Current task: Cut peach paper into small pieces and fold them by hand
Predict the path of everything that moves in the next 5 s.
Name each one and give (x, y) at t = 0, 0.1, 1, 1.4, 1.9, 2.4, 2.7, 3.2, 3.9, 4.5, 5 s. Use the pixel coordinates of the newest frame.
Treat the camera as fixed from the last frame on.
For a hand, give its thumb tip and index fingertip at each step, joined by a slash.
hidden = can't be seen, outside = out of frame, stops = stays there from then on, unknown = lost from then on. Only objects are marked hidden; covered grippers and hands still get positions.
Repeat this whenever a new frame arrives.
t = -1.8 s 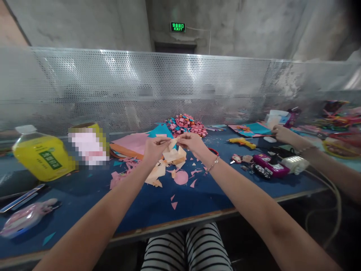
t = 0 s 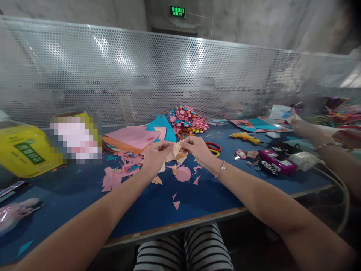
peach paper piece: (175, 150) (176, 150) (176, 149) (176, 148) (177, 144) (175, 143) (173, 145) (172, 142) (168, 141) (155, 134) (158, 131)
yellow and red handled scissors: (210, 148) (210, 148) (210, 148) (210, 148) (210, 148) (210, 148) (210, 148) (210, 148) (203, 149) (194, 144) (179, 153)
left hand: (175, 146)/(175, 145) (175, 146)/(175, 145) (174, 146)/(174, 145) (174, 146)/(174, 145) (181, 149)/(177, 144) (175, 146)/(171, 142) (168, 142)/(164, 137) (173, 144)/(171, 148) (170, 143)/(168, 144) (159, 141)/(155, 140) (160, 138)/(159, 141)
right hand: (178, 143)/(181, 146) (177, 144)/(180, 146) (175, 155)/(179, 151) (175, 157)/(176, 150) (177, 150)/(181, 141) (182, 140)/(185, 141) (177, 153)/(181, 152) (190, 147)/(190, 145) (204, 151)/(207, 148) (186, 143)/(189, 140) (178, 156)/(181, 153)

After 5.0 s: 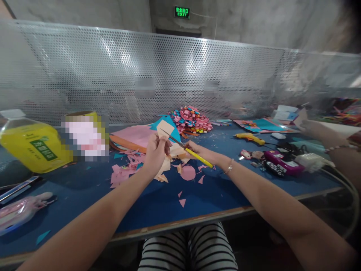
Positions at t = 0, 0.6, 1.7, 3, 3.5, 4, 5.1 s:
yellow and red handled scissors: (187, 151) (189, 146) (188, 147) (182, 149) (180, 149) (181, 146) (185, 148)
left hand: (166, 136)/(165, 140) (171, 138)/(170, 139) (170, 138)/(170, 139) (169, 137)/(170, 141) (168, 136)/(168, 143) (167, 136)/(168, 143) (168, 136)/(168, 147)

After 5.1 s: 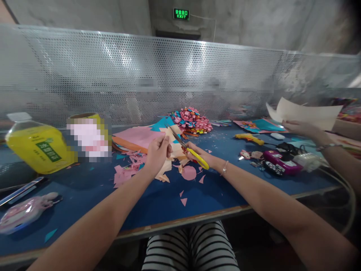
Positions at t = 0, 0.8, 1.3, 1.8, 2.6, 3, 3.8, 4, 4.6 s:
peach paper piece: (171, 135) (173, 136) (173, 136) (173, 136) (174, 137) (175, 139) (173, 140) (173, 140) (179, 145)
yellow and red handled scissors: (187, 149) (186, 148) (185, 148) (184, 148) (185, 148) (184, 148) (184, 146) (189, 141) (194, 140)
left hand: (169, 137)/(170, 148) (172, 139)/(172, 149) (171, 139)/(172, 150) (172, 139)/(171, 149) (172, 141)/(171, 150) (173, 141)/(172, 150) (172, 141)/(171, 151) (173, 141)/(172, 149) (180, 145)/(178, 152)
right hand: (187, 154)/(187, 154) (185, 154)/(186, 154) (183, 154)/(185, 153) (181, 155)/(185, 153) (182, 155)/(186, 154) (181, 153)/(186, 153) (181, 152)/(186, 152) (185, 143)/(188, 147) (183, 149)/(189, 143)

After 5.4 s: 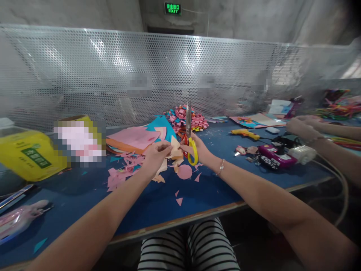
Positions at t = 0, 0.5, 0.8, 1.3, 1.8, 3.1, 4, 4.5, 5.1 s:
peach paper piece: (175, 145) (176, 144) (176, 145) (174, 144) (174, 145) (174, 145) (177, 146) (177, 145) (179, 153)
yellow and red handled scissors: (189, 139) (189, 137) (188, 138) (186, 139) (186, 140) (198, 150) (211, 148) stops
left hand: (174, 147)/(173, 149) (178, 150)/(173, 148) (181, 153)/(176, 147) (180, 149)/(174, 148) (176, 147)/(168, 150) (173, 147)/(171, 146) (176, 148)/(173, 148) (170, 149)/(171, 145) (182, 152)/(178, 149)
right hand: (179, 147)/(188, 142) (179, 147)/(186, 141) (178, 148)/(185, 141) (177, 150)/(184, 142) (179, 148)/(185, 142) (195, 150)/(197, 144) (179, 148)/(179, 146) (183, 143)/(178, 141) (181, 146)/(175, 140)

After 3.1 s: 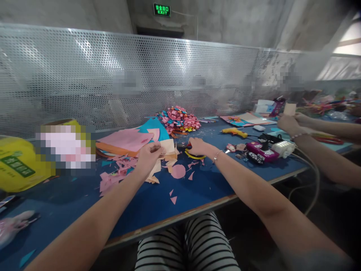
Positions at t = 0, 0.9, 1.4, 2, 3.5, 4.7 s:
peach paper piece: (167, 147) (170, 147) (170, 146) (172, 154) (172, 154) (170, 148)
yellow and red handled scissors: (191, 151) (202, 148) stops
left hand: (166, 148)/(164, 148) (169, 150)/(166, 150) (162, 150)/(164, 147) (175, 153)/(170, 150) (177, 154)/(171, 153) (173, 151)/(168, 151)
right hand: (188, 151)/(190, 145) (172, 149)/(172, 147) (175, 144)/(171, 142) (174, 147)/(168, 141) (171, 147)/(170, 146) (171, 150)/(171, 149)

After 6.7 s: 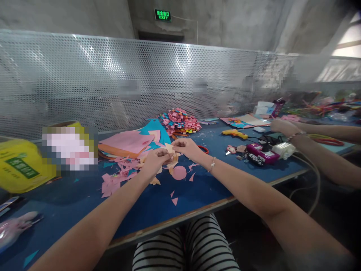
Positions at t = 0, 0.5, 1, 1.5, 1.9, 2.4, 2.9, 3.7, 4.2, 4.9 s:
peach paper piece: (170, 150) (169, 148) (169, 150) (169, 154) (169, 154) (169, 150) (165, 149) (155, 144) stops
yellow and red handled scissors: (203, 149) (203, 149) (203, 149) (203, 149) (203, 149) (203, 149) (194, 154) (177, 148) (176, 152) (176, 152)
left hand: (176, 153)/(171, 156) (174, 152)/(169, 156) (171, 150)/(169, 156) (170, 149)/(167, 153) (168, 148)/(167, 151) (169, 148)/(167, 151) (167, 148)/(165, 150) (159, 144)/(158, 150) stops
right hand: (173, 149)/(171, 149) (173, 150)/(172, 151) (173, 149)/(172, 151) (171, 151)/(172, 154) (170, 152)/(172, 155) (173, 151)/(171, 150) (193, 156)/(194, 152) (174, 154)/(181, 157) (173, 158)/(180, 159) (173, 159)/(180, 158)

